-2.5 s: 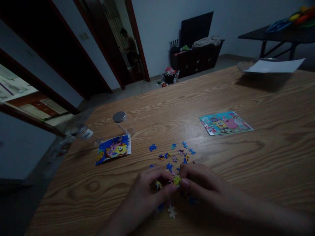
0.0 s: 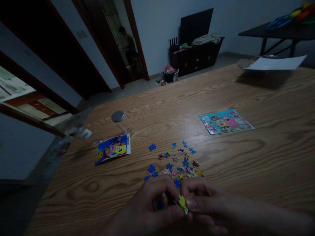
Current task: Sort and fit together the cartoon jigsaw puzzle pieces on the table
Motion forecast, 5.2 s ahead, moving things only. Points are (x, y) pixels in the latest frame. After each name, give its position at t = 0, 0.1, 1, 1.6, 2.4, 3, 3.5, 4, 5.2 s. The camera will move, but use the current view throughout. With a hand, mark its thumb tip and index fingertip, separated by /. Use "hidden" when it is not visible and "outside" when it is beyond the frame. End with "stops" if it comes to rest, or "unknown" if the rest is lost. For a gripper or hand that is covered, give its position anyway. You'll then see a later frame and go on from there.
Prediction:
yellow-green jigsaw piece: (185, 208) (185, 211) (182, 160) (178, 150) (174, 138) stops
yellow jigsaw piece: (182, 201) (182, 205) (165, 175) (148, 160) stops
left hand: (185, 214)/(179, 212) (185, 218)/(180, 214) (162, 170)/(168, 171) (147, 158)/(147, 158) (149, 198)/(153, 194) (147, 158)/(151, 157) (150, 160)/(152, 159) (150, 177)/(155, 176) (146, 197)/(146, 199)
right hand: (188, 206)/(189, 208) (188, 210)/(190, 212) (185, 162)/(189, 171) (177, 136)/(182, 140) (176, 217)/(170, 215) (183, 170)/(176, 173) (181, 156)/(178, 159) (166, 150)/(162, 151) (165, 153)/(165, 154)

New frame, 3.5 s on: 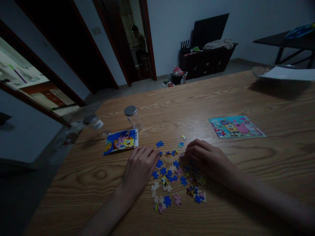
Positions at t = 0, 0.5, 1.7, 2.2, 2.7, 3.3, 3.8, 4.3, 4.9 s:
left hand: (157, 155)/(159, 155) (157, 171)/(162, 171) (153, 190)/(152, 191) (148, 151)/(147, 153) (149, 164)/(151, 160) (152, 196)/(156, 197) (159, 164)/(162, 166) (160, 179)/(162, 181) (162, 203)/(164, 198)
right hand: (189, 154)/(186, 157) (174, 148)/(170, 148) (173, 150)/(173, 152) (177, 134)/(176, 136) (169, 191)/(165, 187) (175, 160)/(175, 161) (189, 129)/(191, 130) (171, 206)/(162, 194) (173, 199)/(168, 196)

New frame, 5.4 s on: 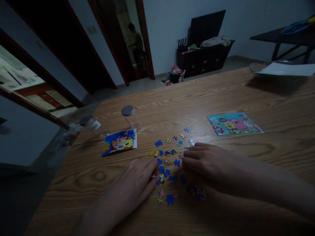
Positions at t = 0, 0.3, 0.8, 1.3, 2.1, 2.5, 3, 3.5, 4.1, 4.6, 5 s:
left hand: (156, 177)/(156, 180) (145, 184)/(149, 186) (148, 186)/(154, 185) (159, 176)/(158, 172) (168, 185)/(178, 172) (187, 199)/(189, 189) (160, 166)/(159, 176) (153, 170)/(148, 177) (178, 187)/(185, 174) (184, 201)/(198, 187) (187, 199)/(193, 185)

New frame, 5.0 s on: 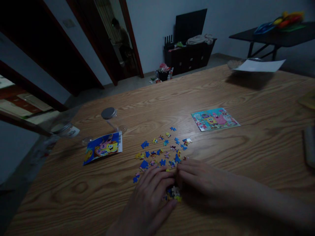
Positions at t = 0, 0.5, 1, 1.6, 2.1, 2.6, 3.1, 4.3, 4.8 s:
left hand: (172, 199)/(177, 184) (171, 192)/(174, 192) (175, 195)/(173, 197) (159, 181)/(161, 184) (167, 191)/(164, 182) (164, 186)/(161, 180) (160, 182)/(162, 181) (144, 131)/(145, 130) (143, 135)/(148, 132)
right hand: (189, 190)/(179, 189) (184, 193)/(179, 193) (185, 191)/(180, 192) (180, 166)/(183, 168) (182, 178)/(181, 181) (184, 179)/(182, 183) (181, 180)/(178, 183) (192, 150)/(194, 152) (183, 173)/(181, 174)

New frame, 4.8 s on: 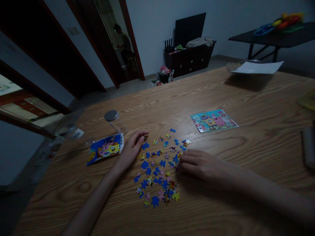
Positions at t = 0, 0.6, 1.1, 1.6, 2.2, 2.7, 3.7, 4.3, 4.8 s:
pile of jigsaw puzzle pieces: (160, 170) (160, 170) (160, 170) (160, 170) (160, 170) (160, 170) (160, 169) (163, 174) (160, 182)
left hand: (144, 136)/(149, 133) (150, 143)/(155, 139) (152, 145)/(157, 140) (161, 159)/(165, 147) (164, 204)/(166, 154) (166, 209)/(168, 155) (154, 192)/(147, 150) (170, 179)/(155, 150) (155, 163)/(157, 147)
right hand: (183, 173)/(181, 174) (183, 180)/(182, 183) (183, 185)/(182, 181) (184, 173)/(183, 175) (179, 184)/(172, 181) (180, 199)/(177, 194) (186, 179)/(173, 143) (167, 154)/(161, 134) (176, 206)/(161, 160)

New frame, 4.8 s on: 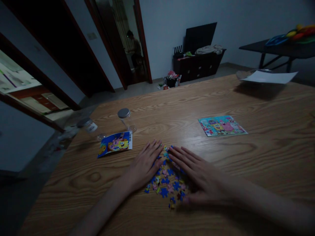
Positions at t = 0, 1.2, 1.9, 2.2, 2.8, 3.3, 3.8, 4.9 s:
pile of jigsaw puzzle pieces: (168, 177) (164, 183) (166, 179) (166, 179) (166, 179) (166, 179) (166, 179) (170, 177)
left hand: (162, 160)/(165, 146) (159, 177)/(161, 176) (141, 175)/(148, 169) (147, 180)/(153, 174) (147, 176)/(148, 165) (145, 166)/(146, 156) (159, 204)/(155, 170) (159, 195)/(168, 183)
right hand: (182, 203)/(169, 158) (169, 174)/(165, 170) (177, 146)/(179, 149) (179, 149)/(179, 151) (158, 179)/(154, 175) (165, 155)/(166, 152) (177, 161)/(171, 157) (193, 160)/(186, 157)

